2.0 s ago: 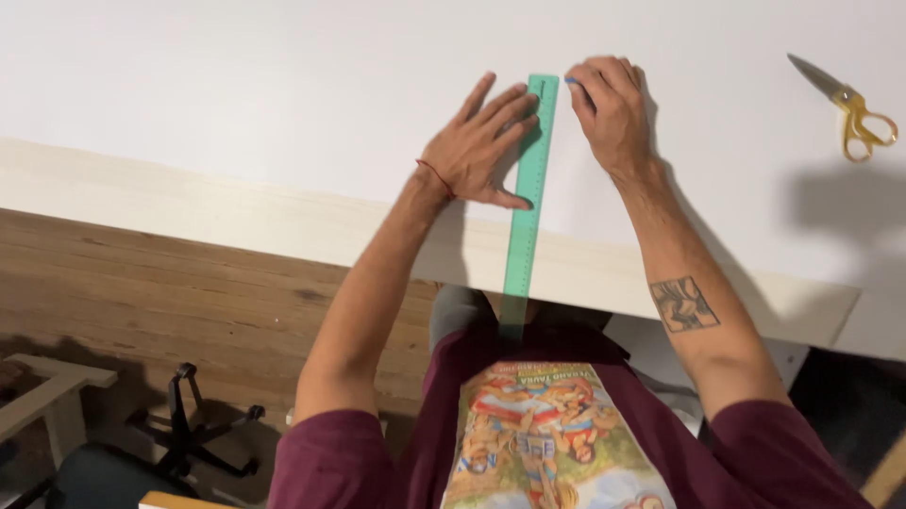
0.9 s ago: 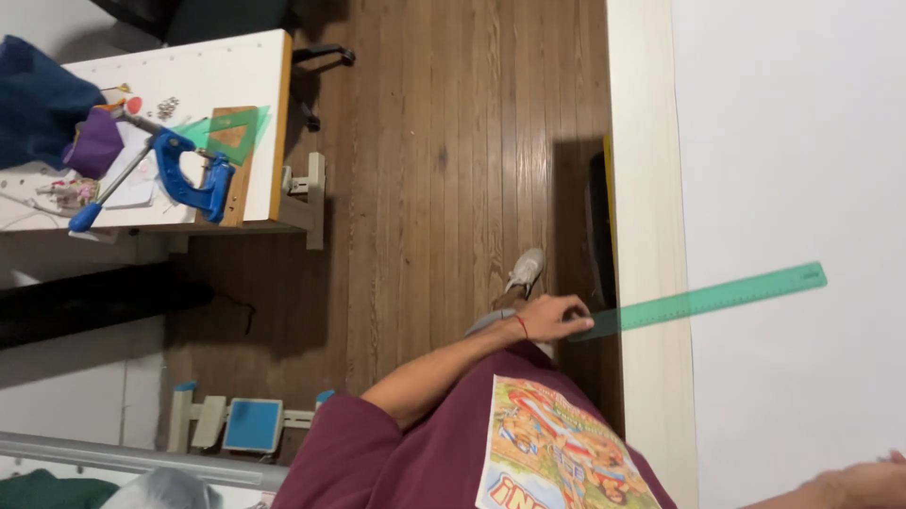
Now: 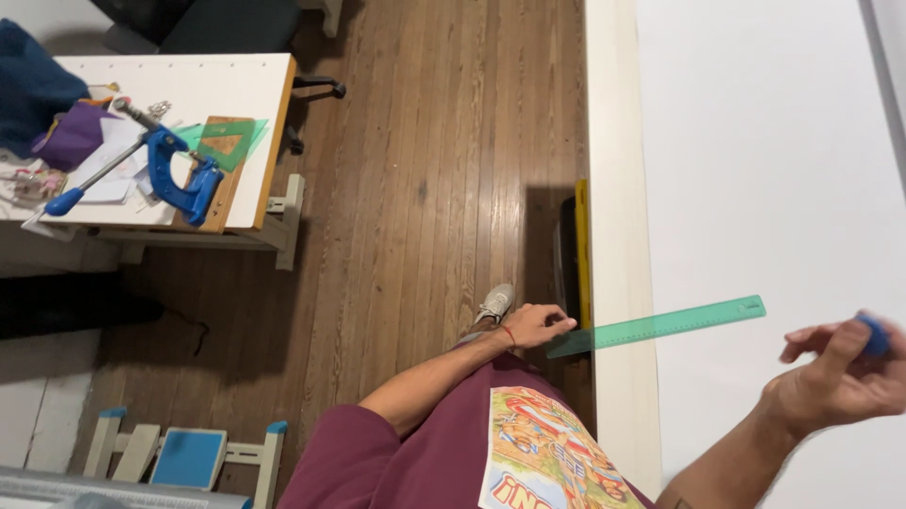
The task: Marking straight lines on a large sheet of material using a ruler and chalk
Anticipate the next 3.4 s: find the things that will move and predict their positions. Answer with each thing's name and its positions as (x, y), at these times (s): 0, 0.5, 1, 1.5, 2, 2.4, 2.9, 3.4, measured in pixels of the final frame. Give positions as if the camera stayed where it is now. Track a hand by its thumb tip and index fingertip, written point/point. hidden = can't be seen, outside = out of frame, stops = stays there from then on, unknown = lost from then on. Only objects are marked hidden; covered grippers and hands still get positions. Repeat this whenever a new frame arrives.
blue tailor's chalk: (872, 335) outside outside (865, 333) (758, 259) (829, 305) (783, 341) (677, 358)
left hand: (574, 322)/(566, 326) (561, 314)/(555, 321) (563, 316)/(556, 324) (564, 316)/(557, 324) (570, 320)/(564, 328) (574, 348)/(567, 347) (577, 339)/(571, 342) (581, 298)/(579, 288)
right hand: (859, 319)/(855, 320) (902, 313)/(894, 320) (882, 393)/(882, 361) (826, 328)/(838, 300) (759, 245)/(756, 252) (814, 282)/(828, 286) (762, 339)/(774, 323) (671, 362)/(656, 354)

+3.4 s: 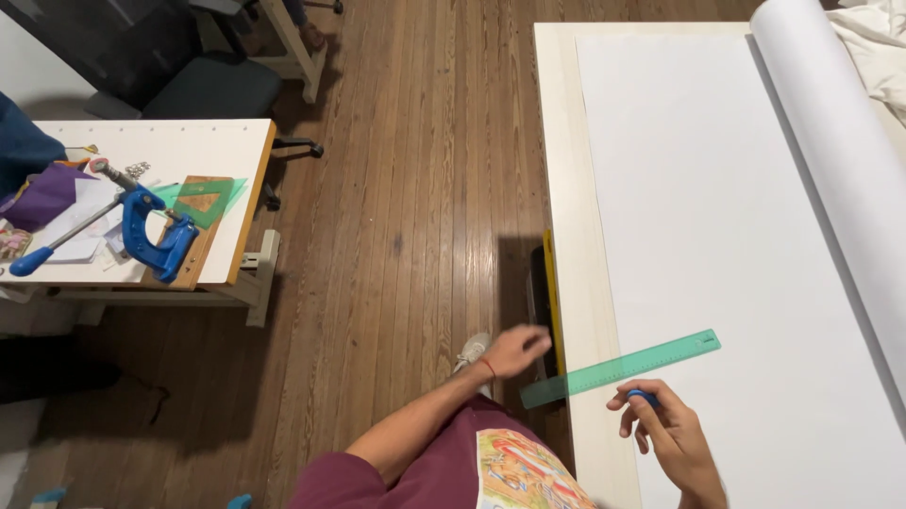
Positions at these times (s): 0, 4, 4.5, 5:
green plastic ruler: (623, 369) (623, 369) (623, 369) (660, 335)
left hand: (550, 341)/(548, 332) (502, 247)/(516, 209) (552, 284)/(572, 252) (606, 369)/(628, 349)

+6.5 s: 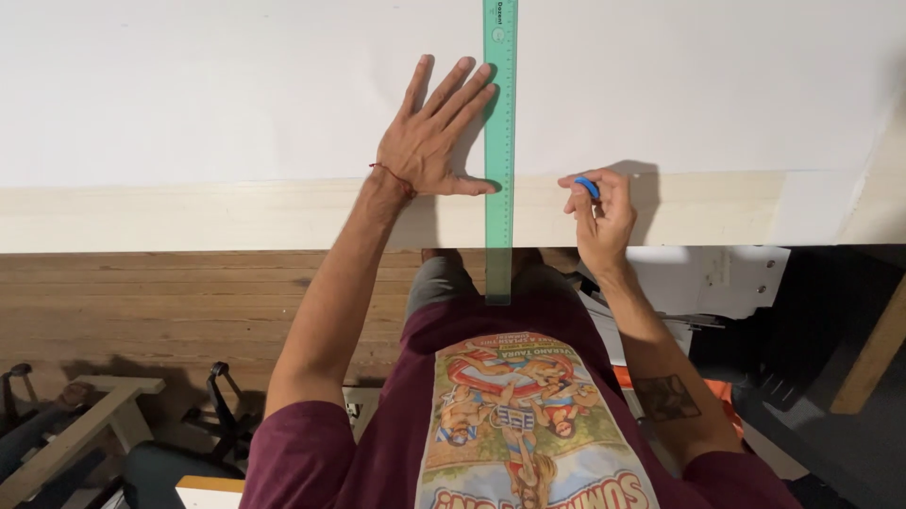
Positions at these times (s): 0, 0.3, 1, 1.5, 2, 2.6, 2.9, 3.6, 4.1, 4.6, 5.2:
green plastic ruler: (500, 150) (498, 149) (494, 149) (491, 146) (489, 145) (491, 157) (541, 154) (632, 153) (633, 163) (628, 153) (630, 148)
blue tailor's chalk: (587, 187) (601, 168) outside outside outside outside (727, 92) (729, 153) (732, 151) (852, 76) (726, 2)
left hand: (500, 197)/(495, 83) (500, 196)/(494, 81) (496, 194)/(489, 81) (497, 191)/(489, 79) (493, 195)/(481, 82) (494, 199)/(480, 86) (545, 189)/(544, 76) (626, 190)/(643, 65) (628, 195)/(644, 79) stops
right hand: (579, 186)/(585, 183) (591, 167)/(591, 159) outside outside outside outside (714, 85)/(722, 78) (721, 154)/(732, 143) (728, 152)/(734, 139) (848, 95)/(863, 71) (718, 1)/outside

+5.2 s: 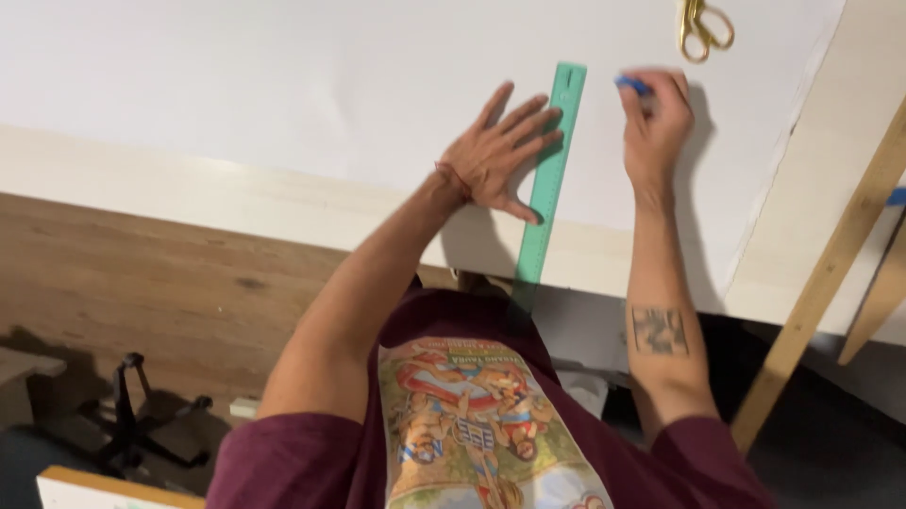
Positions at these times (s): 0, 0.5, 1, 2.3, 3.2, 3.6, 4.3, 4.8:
green plastic ruler: (546, 188) (544, 183) (543, 187) (611, 216) (650, 215) stops
blue tailor's chalk: (633, 85) (594, 61) (590, 59) (798, 44) (798, 186) (803, 158) (712, 85) (704, 86)
gold-handled scissors: (697, 14) (697, 14) (697, 14) (788, 30) hidden hidden outside outside
left hand: (536, 227)/(562, 131) (539, 223)/(559, 124) (540, 224)/(557, 126) (609, 237)/(638, 148) (640, 251)/(671, 151) (637, 252)/(670, 151) (637, 253)/(669, 156) (637, 252)/(663, 157)
right hand: (627, 83)/(626, 76) (595, 55)/(591, 57) (599, 61)/(593, 59) (797, 44)/(803, 29) (800, 185)/(797, 179) (793, 154)/(801, 146) (711, 88)/(709, 81) (704, 93)/(702, 83)

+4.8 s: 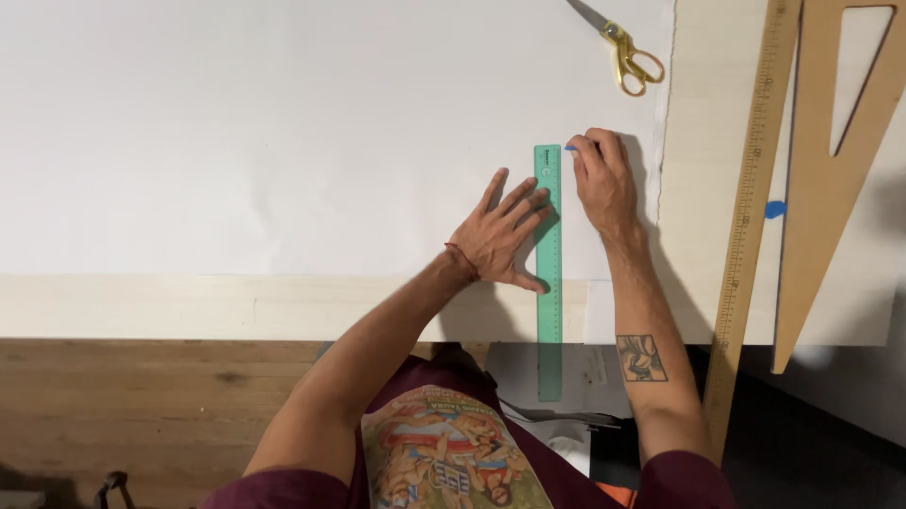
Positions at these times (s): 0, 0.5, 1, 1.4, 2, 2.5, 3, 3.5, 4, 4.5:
green plastic ruler: (549, 271) (547, 281) (529, 287) (403, 257) (117, 236) outside outside outside outside outside
blue tailor's chalk: (571, 148) (566, 156) (606, 249) (473, 310) (214, 272) (81, 247) outside outside outside outside
left hand: (546, 303)/(549, 214) (545, 304)/(548, 216) (517, 300)/(503, 232) (372, 278)/(336, 235) (174, 368)/(151, 346) (16, 385)/outside outside outside outside outside
right hand: (573, 154)/(567, 146) (571, 154)/(566, 151) (604, 249)/(602, 242) (470, 313)/(468, 304) (210, 275)/(209, 269) (76, 250)/(73, 242) outside outside outside outside

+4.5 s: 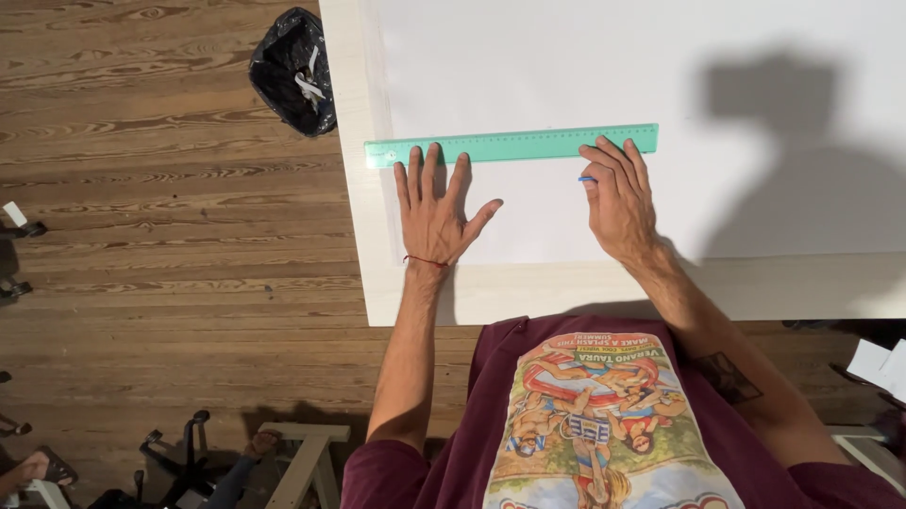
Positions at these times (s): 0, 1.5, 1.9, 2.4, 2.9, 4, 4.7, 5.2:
green plastic ruler: (512, 146) (508, 143) (505, 143) (507, 144) (552, 167) (674, 133) stops
blue tailor's chalk: (586, 178) (557, 122) (529, 124) (358, 143) (626, 209) (748, 175) (697, 111) (667, 113)
left hand: (503, 200)/(465, 154) (505, 202)/(476, 152) (505, 203)/(474, 153) (494, 206)/(469, 164) (542, 228)/(520, 179) (648, 210)/(628, 147) stops
right hand: (583, 179)/(585, 172) (559, 124)/(558, 117) (531, 125)/(528, 119) (364, 148)/(364, 146) (619, 210)/(619, 206) (747, 180)/(744, 172) (693, 115)/(696, 108) (660, 119)/(665, 112)

